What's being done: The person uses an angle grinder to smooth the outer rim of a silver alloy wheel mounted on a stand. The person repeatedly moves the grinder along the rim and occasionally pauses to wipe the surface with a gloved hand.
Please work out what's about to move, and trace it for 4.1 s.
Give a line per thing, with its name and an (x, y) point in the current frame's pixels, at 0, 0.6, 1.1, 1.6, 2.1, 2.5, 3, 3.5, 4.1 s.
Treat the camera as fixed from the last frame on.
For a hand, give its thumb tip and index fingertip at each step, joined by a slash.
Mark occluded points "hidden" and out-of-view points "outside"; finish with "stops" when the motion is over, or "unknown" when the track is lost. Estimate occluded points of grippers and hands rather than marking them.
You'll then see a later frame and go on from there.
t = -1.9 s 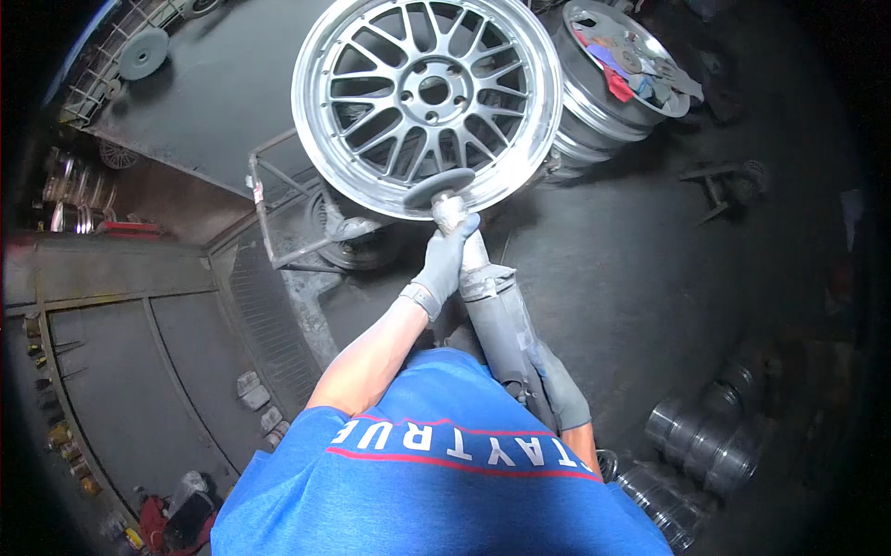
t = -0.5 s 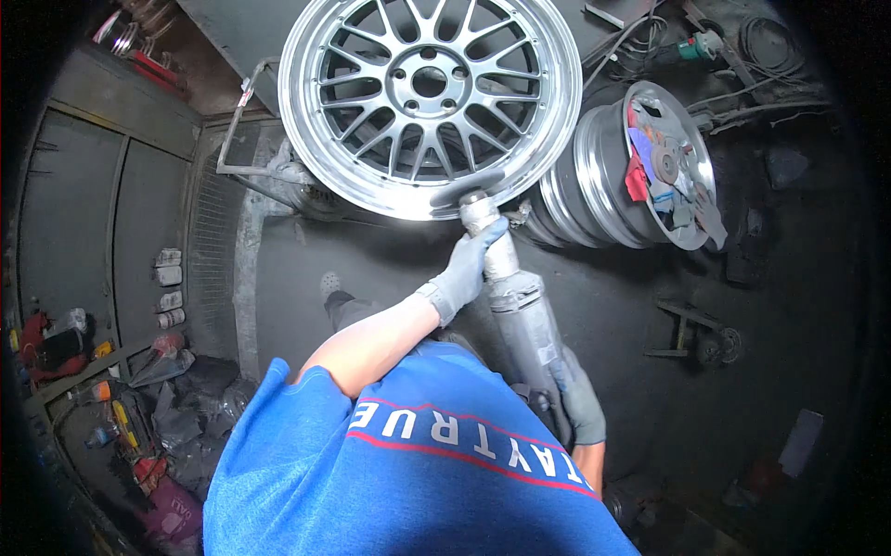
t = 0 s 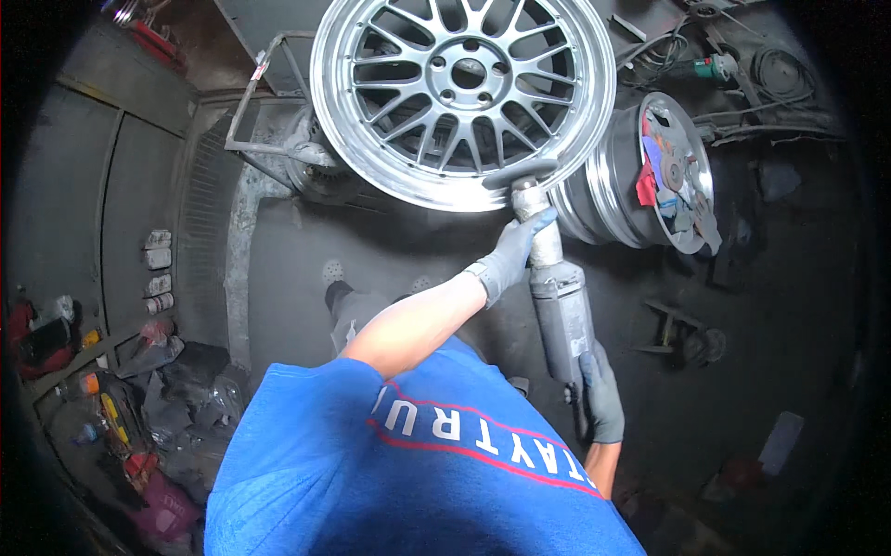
grey angle grinder: (554, 282) (414, 281) (373, 265) (375, 271) (357, 262) (354, 272) (460, 296) (521, 285) (421, 286)
left hand: (550, 210)/(550, 213) (431, 206)/(428, 203) (347, 211)/(353, 199) (320, 243)/(315, 228) (323, 227)/(327, 216) (336, 227)/(339, 217) (465, 222)/(461, 219) (522, 207)/(522, 219) (443, 211)/(443, 223)
right hand: (585, 353)/(582, 339) (430, 353)/(428, 339) (450, 297)/(455, 287) (584, 74)/(598, 84) (561, 154)/(565, 167) (376, 337)/(398, 303) (488, 375)/(484, 355) (542, 374)/(544, 350) (427, 382)/(433, 359)

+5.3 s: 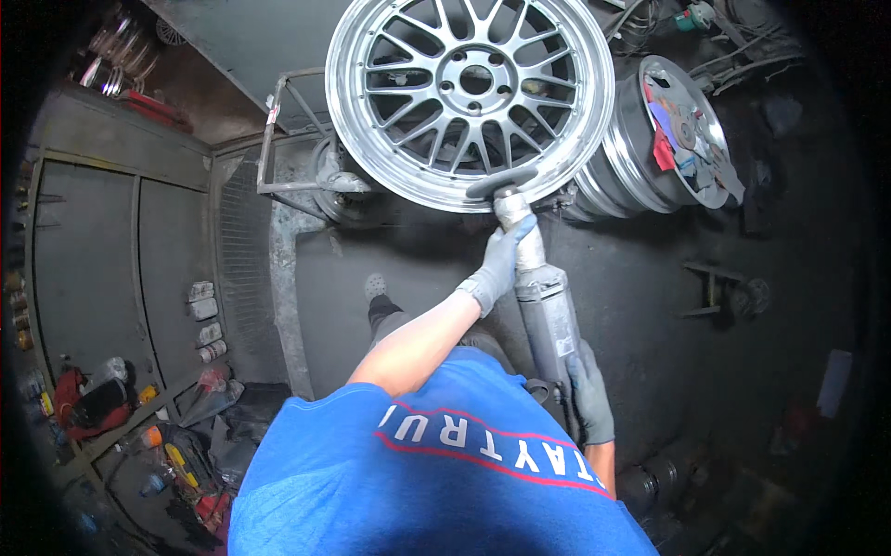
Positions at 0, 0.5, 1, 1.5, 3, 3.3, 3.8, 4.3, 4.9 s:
grey angle grinder: (539, 288) (471, 278) (563, 277) (498, 284) (431, 281) (435, 285) (569, 273) (544, 284) (421, 288)
left hand: (527, 219)/(526, 223) (464, 202)/(459, 203) (551, 204)/(542, 203) (487, 211)/(479, 209) (444, 207)/(438, 211) (451, 214)/(443, 216) (557, 205)/(559, 210) (535, 211)/(533, 215) (405, 220)/(409, 221)
right hand: (572, 358)/(569, 342) (511, 344)/(501, 331) (600, 339)/(592, 326) (540, 347)/(533, 333) (454, 360)/(445, 344) (461, 359)/(445, 345) (600, 344)/(601, 327) (575, 354)/(571, 342) (455, 348)/(470, 328)

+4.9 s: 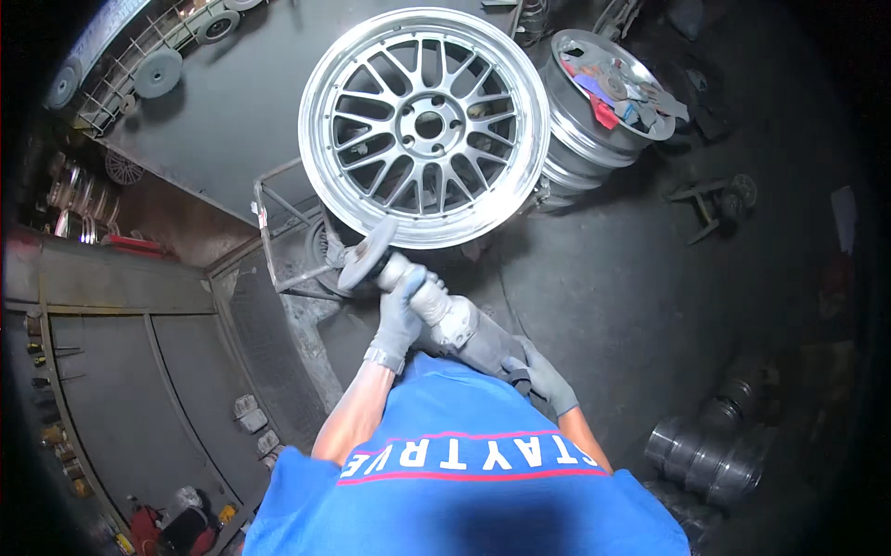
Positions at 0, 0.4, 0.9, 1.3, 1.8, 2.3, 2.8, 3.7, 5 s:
grey angle grinder: (454, 322) (430, 314) (444, 319) (437, 320) (462, 320) (551, 276) (536, 284) (458, 320) (503, 312)
left hand: (417, 270)/(420, 270) (373, 298)/(375, 290) (383, 316)/(382, 309) (390, 304)/(388, 294) (432, 273)/(432, 270) (519, 217)/(516, 223) (506, 222)/(513, 231) (453, 252)/(448, 259) (487, 247)/(490, 254)
right hand: (504, 361)/(509, 339) (528, 165)/(535, 161) (500, 70)/(515, 73) (516, 185)/(527, 182) (505, 354)/(504, 337) (608, 336)/(596, 310) (579, 359)/(584, 323) (493, 385)/(487, 370) (538, 371)/(536, 359)

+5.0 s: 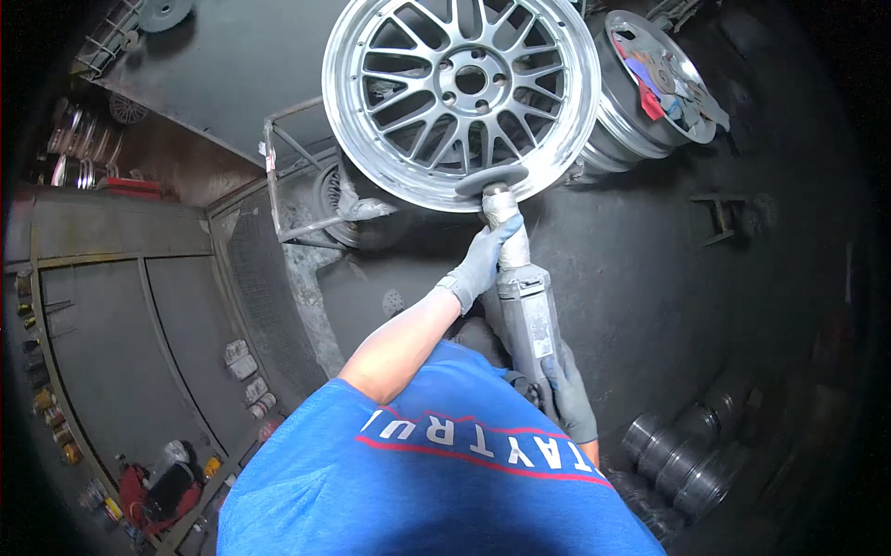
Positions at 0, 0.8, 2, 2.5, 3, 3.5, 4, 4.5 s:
grey angle grinder: (522, 288) (499, 286) (518, 273) (523, 278) (491, 285) (546, 280) (479, 278) (557, 272)
left hand: (516, 217)/(517, 224) (493, 216)/(483, 222) (497, 205)/(486, 210) (513, 208)/(502, 211) (483, 211)/(472, 215) (539, 208)/(530, 210) (472, 203)/(464, 207) (537, 207)/(530, 209)
right hand: (549, 356)/(547, 341) (537, 350)/(527, 336) (572, 322)/(554, 314) (563, 337)/(550, 328) (530, 346)/(520, 332) (576, 343)/(573, 329) (515, 345)/(508, 330) (600, 329)/(595, 313)

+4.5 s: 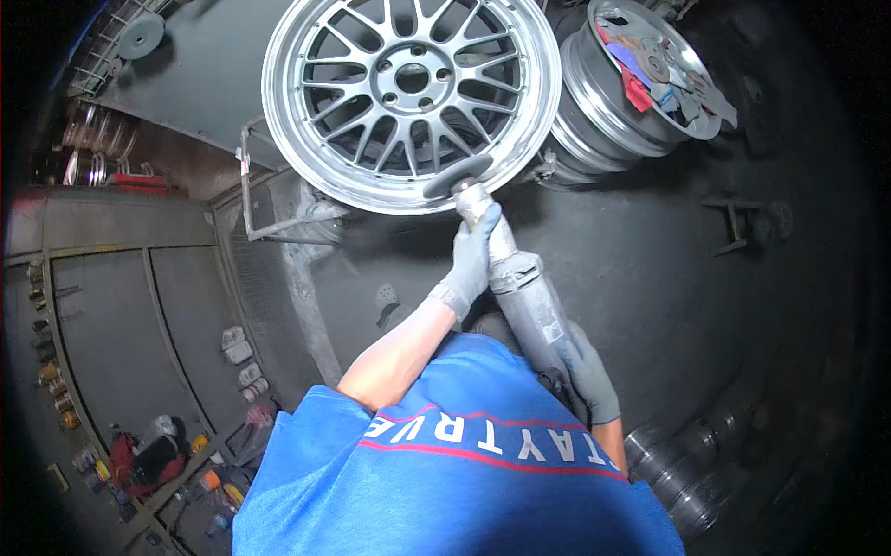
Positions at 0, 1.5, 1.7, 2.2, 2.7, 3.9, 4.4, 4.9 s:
grey angle grinder: (517, 278) (622, 179) (606, 209) (570, 243) (591, 221) (418, 275) (421, 287) (403, 289)
left hand: (493, 208)/(492, 210) (568, 124)/(572, 129) (557, 148)/(560, 151) (529, 178)/(525, 180) (542, 161)/(544, 162) (392, 250)/(395, 242) (383, 286)/(377, 273) (375, 283)/(377, 264)
right hand: (560, 343)/(562, 325) (686, 240)/(683, 219) (666, 268)/(665, 247) (628, 296)/(621, 279) (650, 278)/(648, 260) (517, 218)/(523, 204) (512, 16)/(534, 20) (525, 139)/(534, 145)

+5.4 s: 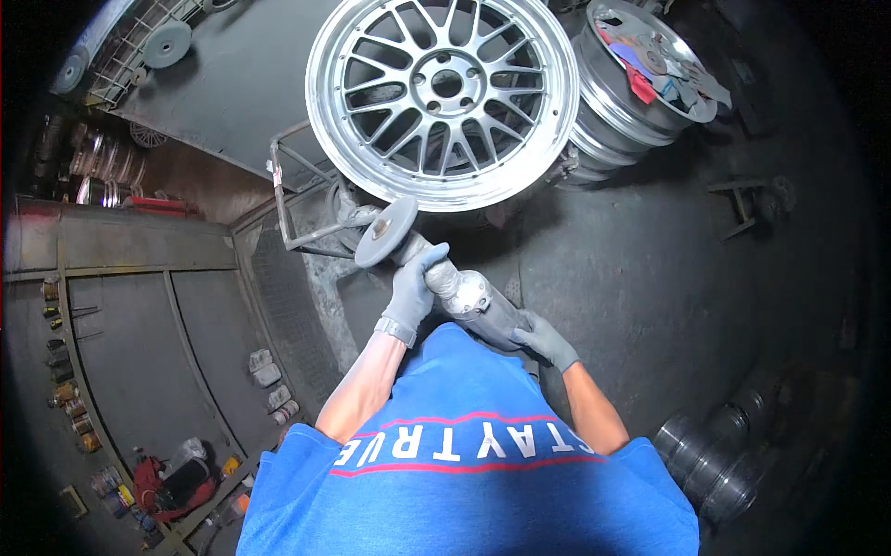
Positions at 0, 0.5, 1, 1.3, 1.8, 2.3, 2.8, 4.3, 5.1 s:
grey angle grinder: (466, 292) (572, 255) (573, 251) (532, 275) (493, 285) (605, 223) (628, 187) (584, 248) (551, 263)
left hand: (440, 250)/(437, 249) (544, 194)/(536, 197) (545, 185)/(552, 196) (516, 205)/(521, 215) (484, 215)/(481, 221) (562, 168)/(572, 174) (578, 135)/(589, 138) (552, 185)/(549, 188) (523, 197)/(516, 201)
right hand: (509, 334)/(510, 314) (631, 302)/(613, 294) (618, 315)/(619, 289) (565, 348)/(569, 323) (536, 351)/(531, 333) (661, 277)/(657, 259) (690, 238)/(688, 215) (636, 297)/(629, 284) (608, 305)/(595, 297)

